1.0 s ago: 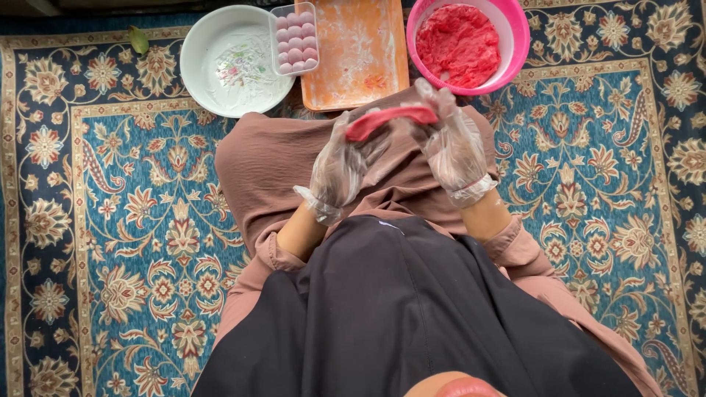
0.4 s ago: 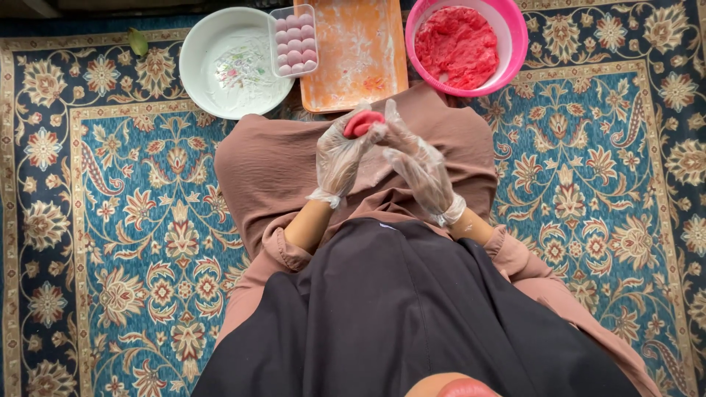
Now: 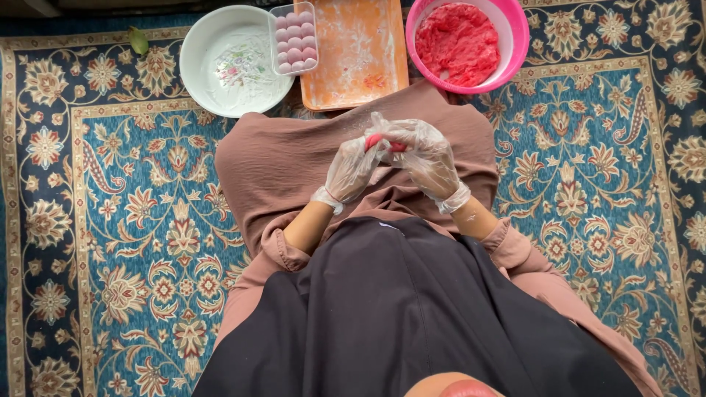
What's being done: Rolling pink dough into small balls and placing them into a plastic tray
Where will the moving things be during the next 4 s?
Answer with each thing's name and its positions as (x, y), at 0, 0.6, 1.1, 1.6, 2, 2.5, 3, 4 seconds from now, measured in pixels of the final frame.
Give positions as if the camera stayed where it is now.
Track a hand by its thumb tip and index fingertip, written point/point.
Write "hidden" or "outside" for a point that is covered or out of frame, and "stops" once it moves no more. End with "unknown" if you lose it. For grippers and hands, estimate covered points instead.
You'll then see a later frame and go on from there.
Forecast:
small piece of pink dough: (384, 142) (382, 137) (390, 104) (357, 123) (386, 146) (381, 143) (385, 118) (376, 141)
left hand: (386, 156)/(386, 144) (365, 118)/(377, 129) (353, 123)/(372, 104) (373, 128)/(373, 112) (390, 155)/(385, 150) (383, 159)/(383, 143) (343, 114)/(368, 111) (377, 138)/(373, 151)
right hand: (381, 158)/(383, 134) (411, 137)/(419, 133) (467, 98)/(431, 79) (392, 151)/(391, 111) (382, 159)/(373, 139) (400, 155)/(407, 148) (434, 98)/(421, 88) (376, 156)/(369, 134)

